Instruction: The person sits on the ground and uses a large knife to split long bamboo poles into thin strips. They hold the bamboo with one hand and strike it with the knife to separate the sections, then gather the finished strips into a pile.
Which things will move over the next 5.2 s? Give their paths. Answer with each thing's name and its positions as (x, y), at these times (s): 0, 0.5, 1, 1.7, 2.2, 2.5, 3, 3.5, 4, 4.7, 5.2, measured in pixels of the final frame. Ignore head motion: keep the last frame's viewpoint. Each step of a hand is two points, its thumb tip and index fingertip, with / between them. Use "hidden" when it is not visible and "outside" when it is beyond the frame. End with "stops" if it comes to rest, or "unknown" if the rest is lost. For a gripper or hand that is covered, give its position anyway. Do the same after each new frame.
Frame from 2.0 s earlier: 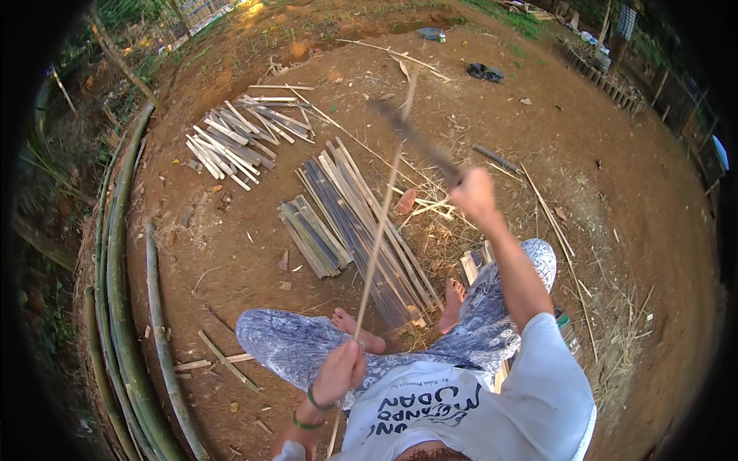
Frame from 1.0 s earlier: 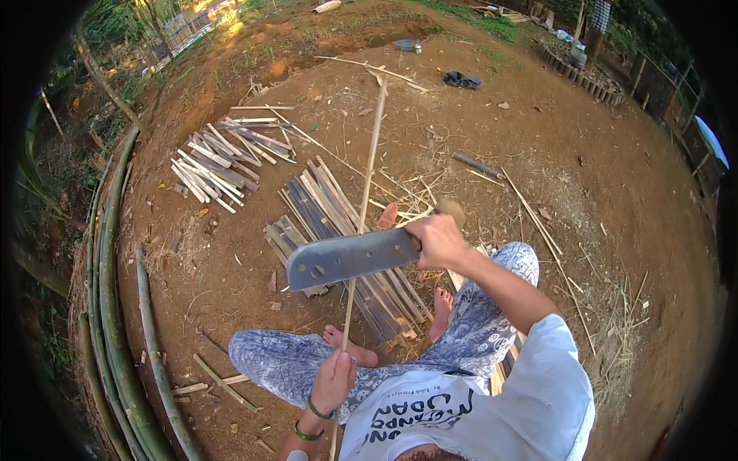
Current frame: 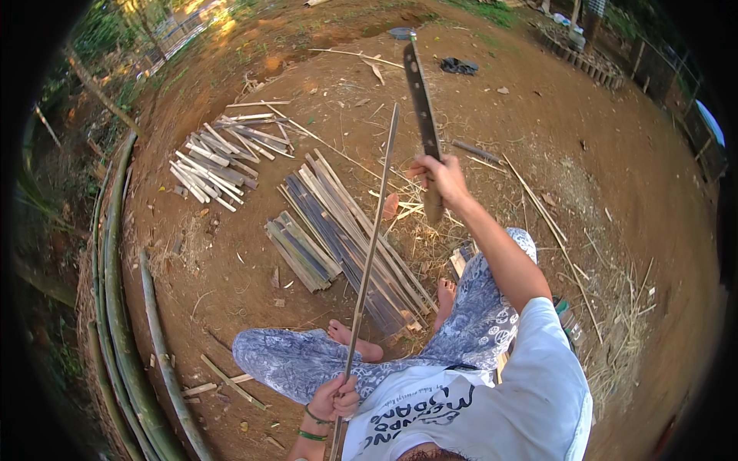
large knife with perforated blade: (426, 127) (441, 142) (376, 182) (393, 154) (375, 187) (394, 187) (426, 131) (372, 219) (427, 121) (382, 207) (378, 207)
long thin bamboo strip: (369, 265) (390, 263) (370, 228) (366, 228) (361, 240) (363, 247) (332, 274) (350, 255) (341, 268) (358, 265) (346, 276)
left hand: (338, 373)/(339, 392) (356, 349)/(372, 365) (359, 274)/(369, 284) (356, 287)/(359, 305) (352, 304)/(353, 323) (346, 337)/(348, 351) (330, 374)/(338, 388) (347, 349)/(357, 362) (340, 369)/(351, 385) (353, 359)/(358, 370) (342, 373)/(344, 384)
right hand: (418, 159)/(414, 165) (418, 162)/(419, 167) (400, 211)/(411, 211) (425, 183)/(424, 180) (416, 206)/(412, 197) (427, 198)/(424, 190) (451, 166)/(446, 162) (416, 224)/(411, 215) (456, 156)/(453, 155) (429, 219)/(420, 206) (422, 209)/(414, 197)

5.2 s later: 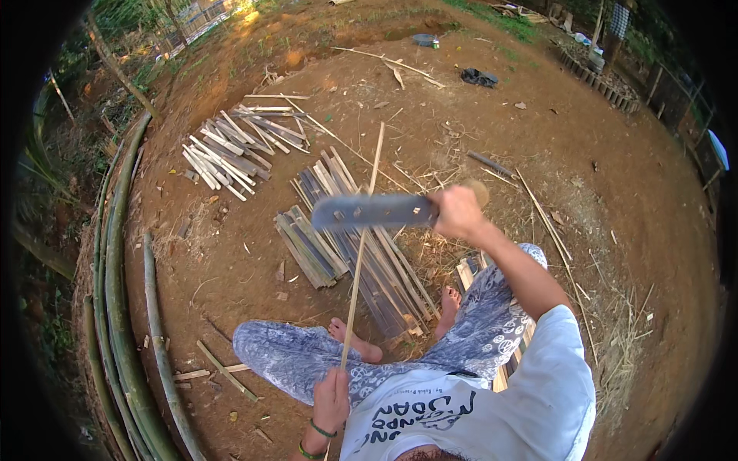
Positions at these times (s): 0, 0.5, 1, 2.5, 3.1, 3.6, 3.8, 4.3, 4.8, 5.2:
large knife with perforated blade: (394, 210) (437, 165) (398, 215) (444, 156) (415, 225) (446, 245) (450, 243) (436, 246) stops
long thin bamboo strip: (357, 274) (338, 298) (365, 271) (370, 253) hidden hidden hidden hidden hidden hidden
short green bamboo slat with pale underside: (235, 368) (235, 368) (235, 368) (235, 368) (235, 368) (235, 368) (242, 361) (230, 333) (285, 262) (306, 249)
left hand: (344, 371)/(345, 382) (334, 366)/(344, 382) (354, 344)/(358, 356) (359, 242)/(364, 241) (198, 297)/(198, 301) (275, 359)/(268, 378) (279, 359)/(272, 370) (269, 352)/(265, 346) (303, 278)/(300, 272) (311, 266)/(305, 260)
right hand: (438, 215)/(430, 203) (468, 193)/(466, 186) (436, 227)/(434, 218) (444, 185)/(449, 193) (427, 245)/(428, 242) (452, 255)/(455, 255) (455, 253)/(458, 253) (443, 256)/(448, 257) (440, 259)/(444, 257) (439, 261)/(443, 261)

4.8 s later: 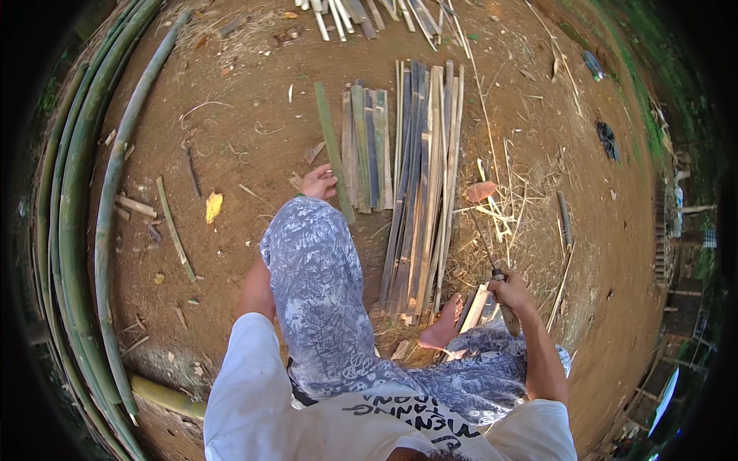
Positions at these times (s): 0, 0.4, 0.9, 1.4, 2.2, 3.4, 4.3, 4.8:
large knife with perforated blade: (494, 267) (496, 273) (494, 267) (500, 280) (497, 270) (499, 264) (501, 258) (500, 254)
short green bamboo slat with pale underside: (333, 150) (363, 148) stops
narrow olive bamboo slat: (174, 230) (174, 230) (174, 230) (177, 222) (207, 150) (360, 152) (360, 152) hidden
wide green bamboo slat: (281, 225) (281, 225) (281, 225) (281, 225) hidden (285, 233) (289, 125) (365, 198)
left hand: (337, 178)/(336, 166) (352, 167)/(347, 153) (201, 237)/(180, 240) (202, 259)/(195, 264) (219, 172)/(221, 175) (290, 237)/(273, 238) (266, 72)/(269, 76) (320, 95)/(364, 120)
right hand: (491, 285)/(494, 286) (490, 289)/(492, 290) (490, 284)/(493, 285) (497, 293)/(499, 295) (494, 287)/(495, 289) (492, 281)/(493, 282) (492, 271)/(493, 272) (491, 268)/(491, 271)

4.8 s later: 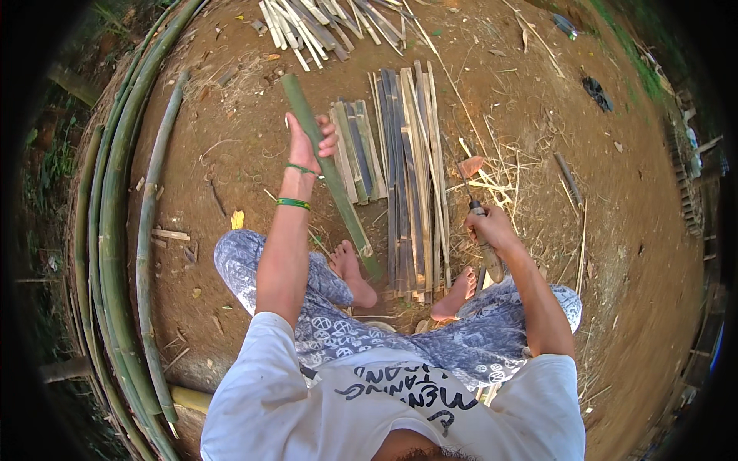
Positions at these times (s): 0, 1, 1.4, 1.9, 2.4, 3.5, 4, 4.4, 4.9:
large knife with perforated blade: (474, 205) (471, 219) (470, 214) (473, 221) (433, 201) (475, 223) (473, 219) (470, 227) (478, 217)
wide green bamboo slat: (330, 175) (354, 191) (352, 147) (362, 153) stops
short dark bamboo slat with pale underside: (171, 234) (171, 234) (171, 234) (171, 234) (171, 234) (182, 224) (243, 108) (332, 131) (342, 155)
left hand: (286, 112)/(323, 122) (335, 140)/(349, 155) (339, 93)/(338, 107) (363, 164)/(347, 144) (216, 192)/(204, 198) (203, 239)/(193, 243) (241, 144)/(242, 137) (341, 172)/(333, 164) (356, 199)/(337, 196)
right hand: (468, 220)/(471, 224) (471, 237)/(474, 238) (471, 240)/(471, 241) (473, 244)/(475, 243) (435, 213)/(437, 213) (472, 233)/(473, 236) (468, 235)/(476, 240) (462, 251)/(471, 253) (469, 243)/(479, 243)

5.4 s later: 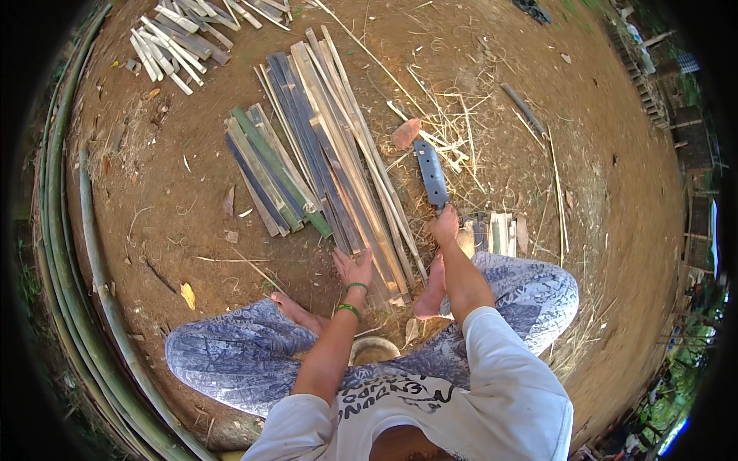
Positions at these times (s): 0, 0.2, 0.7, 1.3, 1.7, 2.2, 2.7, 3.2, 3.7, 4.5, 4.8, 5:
bundle of long bamboo strips: (337, 165) (337, 165) (334, 162) (328, 174) (332, 187) (336, 203) (328, 199) (325, 194) (341, 92) hidden hidden hidden
left hand: (370, 248)/(333, 248) (369, 244)/(332, 246) (369, 237)/(337, 239) (357, 232)/(336, 229) (350, 222)/(336, 219) (328, 189)/(343, 194) (326, 181)/(335, 182) (335, 195)/(319, 185) (356, 186)/(331, 157) unknown
right hand: (438, 216)/(448, 205) (417, 216)/(428, 204) (372, 227)/(396, 225) (362, 242)/(366, 231) (364, 238)/(363, 223) (346, 210)/(335, 216) (341, 206)/(328, 213) (349, 226)/(356, 210) (392, 212)/(384, 179) unknown

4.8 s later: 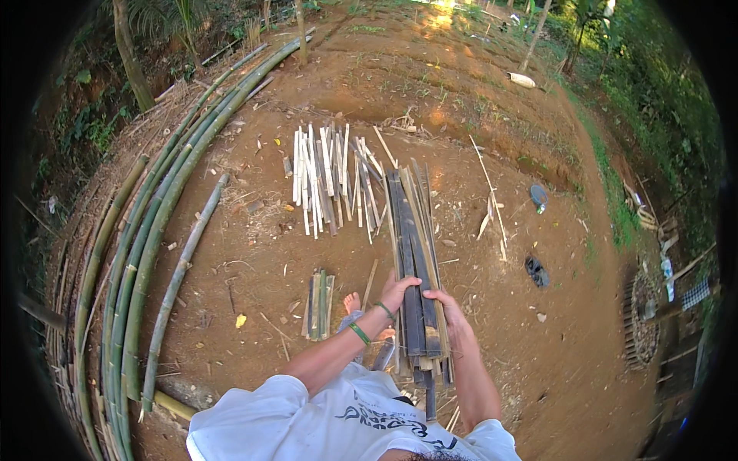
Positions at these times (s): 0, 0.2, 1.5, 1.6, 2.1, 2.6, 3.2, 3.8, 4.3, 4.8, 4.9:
bundle of long bamboo strips: (416, 271) (409, 230) (465, 130) (467, 127) (468, 108) (460, 100) (445, 91) (423, 83) (433, 106) (433, 138) (430, 143)
left hand: (417, 280)/(409, 272) (410, 233)/(404, 231) (460, 126)/(459, 132) (464, 123)/(464, 128) (467, 106)/(468, 111) (459, 99)/(459, 103) (444, 91)/(443, 96) (425, 82)/(420, 89) (435, 106)/(428, 110) (435, 140)/(431, 144) (434, 146)/(430, 150)
right hand: (426, 294)/(421, 287) (419, 244)/(415, 246) (469, 123)/(463, 129) (473, 121)/(466, 127) (474, 104)/(468, 110) (464, 98)/(459, 102) (450, 87)/(446, 93) (430, 80)/(426, 85) (439, 104)/(436, 111) (436, 137)/(437, 145) (434, 143)/(435, 151)

